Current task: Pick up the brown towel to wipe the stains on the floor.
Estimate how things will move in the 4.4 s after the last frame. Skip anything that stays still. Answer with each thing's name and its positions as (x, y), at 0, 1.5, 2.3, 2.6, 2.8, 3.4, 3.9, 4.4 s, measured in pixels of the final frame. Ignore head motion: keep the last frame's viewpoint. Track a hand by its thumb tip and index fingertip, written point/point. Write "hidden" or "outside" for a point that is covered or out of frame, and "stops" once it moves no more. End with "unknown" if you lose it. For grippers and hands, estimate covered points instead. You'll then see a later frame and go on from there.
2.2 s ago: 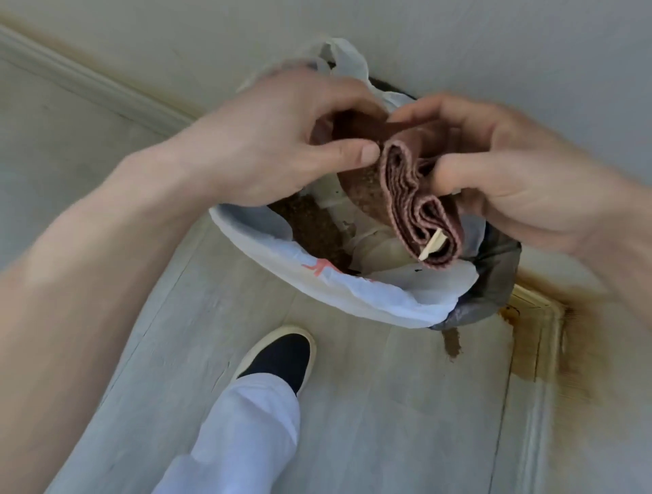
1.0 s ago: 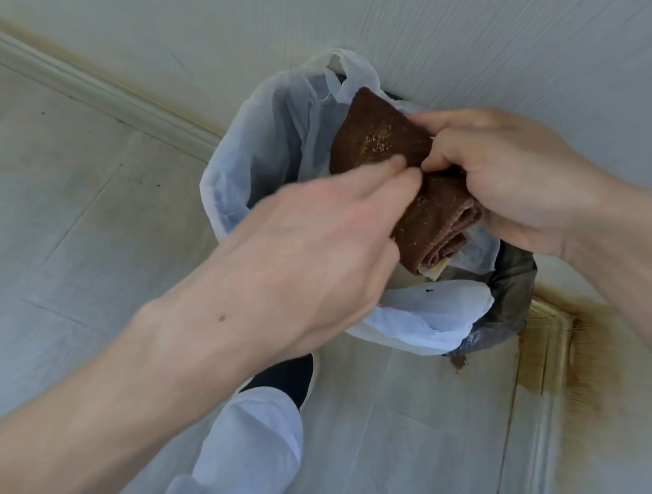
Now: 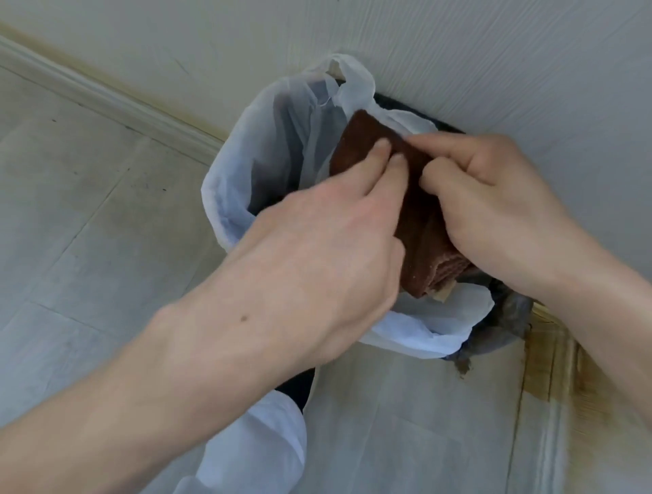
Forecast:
brown towel: (416, 204) (396, 165) (429, 207) (433, 168) (467, 153) (501, 215) outside (495, 462)
left hand: (374, 221)/(395, 152) (382, 261)/(364, 279) (322, 224)/(374, 197) (355, 229)/(402, 232) (343, 177)/(374, 173) (442, 170)/(419, 131) outside (410, 412)/(420, 414)
right hand: (426, 167)/(380, 163) (457, 134)/(397, 120) (478, 171)/(441, 140) (493, 158)/(457, 104) (535, 152)/(516, 87) (567, 210)/(560, 145) outside/(644, 316) (510, 446)/(505, 449)

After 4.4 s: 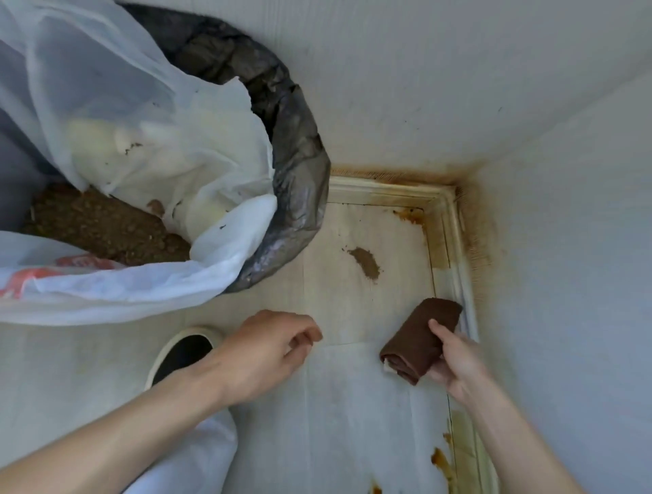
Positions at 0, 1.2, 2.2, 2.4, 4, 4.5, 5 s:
brown towel: (419, 340) (358, 237) (370, 235) (412, 295) (351, 270) (409, 268) (127, 30)
left hand: (309, 343)/(322, 339) (274, 339)/(290, 335) (289, 357)/(303, 353) (288, 354)/(303, 350) (279, 354)/(296, 349) (282, 360)/(318, 334) (23, 5)/outside
right hand: (424, 322)/(426, 325) (373, 235)/(358, 226) (387, 240)/(371, 228) (430, 284)/(429, 265) (360, 282)/(356, 259) (417, 265)/(415, 247) (143, 21)/outside

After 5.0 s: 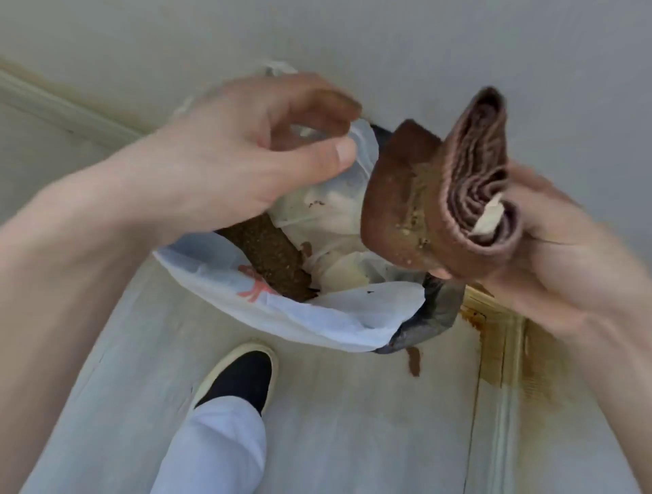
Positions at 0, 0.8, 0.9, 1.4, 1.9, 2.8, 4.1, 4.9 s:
brown towel: (440, 194) (338, 191) (351, 192) (318, 175) (343, 207) (366, 240) (345, 185) (356, 213)
left hand: (375, 154)/(381, 125) (285, 113)/(296, 95) (271, 117)/(299, 72) (297, 282)/(312, 272) (285, 272)/(287, 255) (311, 243)/(317, 207) (280, 264)/(310, 258) (254, 237)/(309, 175)
right hand: (458, 197)/(432, 153) (356, 172)/(327, 176) (358, 161)/(333, 172) (331, 145)/(331, 171) (366, 163)/(371, 190) (358, 177)/(356, 212) (377, 135)/(396, 171) (375, 155)/(381, 182)

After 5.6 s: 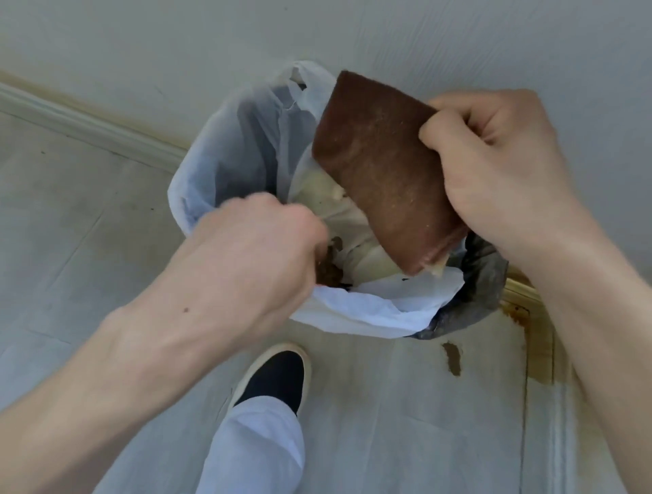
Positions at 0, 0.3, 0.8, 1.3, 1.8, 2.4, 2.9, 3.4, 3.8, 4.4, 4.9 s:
brown towel: (387, 171) (419, 200) (508, 203) (507, 440) (466, 377) (463, 294) (416, 305) (428, 305) (428, 349) (447, 333) (462, 354)
left hand: (293, 232)/(339, 232) (334, 200)/(378, 160) (484, 254)/(522, 186) (449, 418)/(503, 414) (404, 385)/(439, 382) (387, 374)/(419, 369) (392, 392)/(425, 387) (392, 393)/(423, 388) (400, 399)/(426, 394) (402, 408)/(428, 405) (409, 408)/(429, 406)
right hand: (435, 126)/(463, 158) (446, 153)/(479, 185) (554, 171)/(538, 207) (524, 438)/(520, 422) (475, 372)/(484, 376) (466, 303)/(451, 283) (427, 305)/(409, 301) (455, 308)/(433, 300) (437, 356)/(419, 363) (475, 335)/(451, 325) (477, 354)/(466, 331)

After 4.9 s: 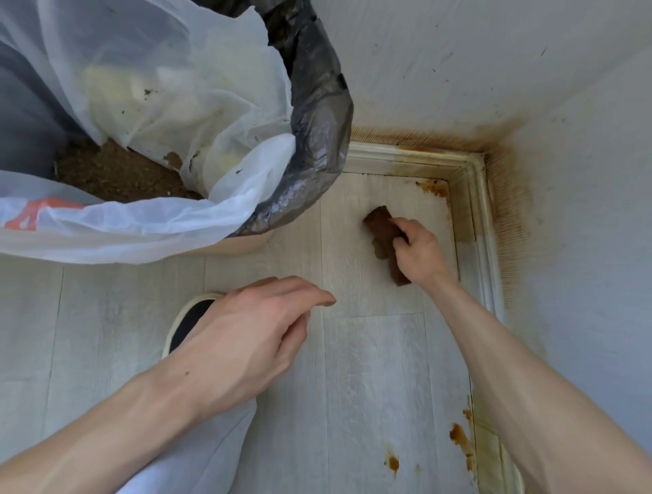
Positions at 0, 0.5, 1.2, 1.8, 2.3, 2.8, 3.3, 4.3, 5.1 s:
brown towel: (388, 242) (384, 250) (373, 248) (386, 242) (331, 189) (143, 5) (169, 32) (91, 6) (144, 31)
left hand: (306, 312)/(335, 301) (306, 313)/(334, 302) (304, 309)/(331, 301) (289, 312)/(322, 297) unknown
right hand: (401, 238)/(388, 220) (384, 238)/(391, 219) (381, 249)/(372, 222) (394, 237)/(392, 222) unknown

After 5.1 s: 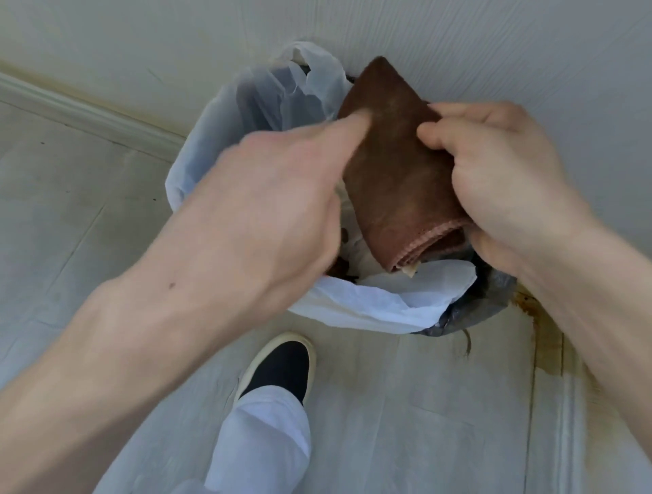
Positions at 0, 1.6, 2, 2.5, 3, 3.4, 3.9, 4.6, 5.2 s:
brown towel: (399, 171) (408, 155) (430, 182) (585, 224) (508, 490) (478, 366) (523, 340) (523, 379) (476, 336)
left hand: (312, 188)/(357, 156) (307, 168)/(361, 129) (312, 182)/(338, 151) (558, 264)/(598, 149) (436, 404)/(487, 397) (430, 383)/(478, 361) (421, 391)/(464, 381) (429, 410)/(458, 400) (429, 408)/(457, 394)
right hand: (424, 142)/(396, 150) (442, 127)/(415, 149) (462, 152)/(435, 144) (626, 191)/(570, 171) (528, 489)/(542, 489) (482, 375)/(501, 372) (534, 338)/(538, 325) (546, 385)/(542, 358) (467, 338)/(513, 311)

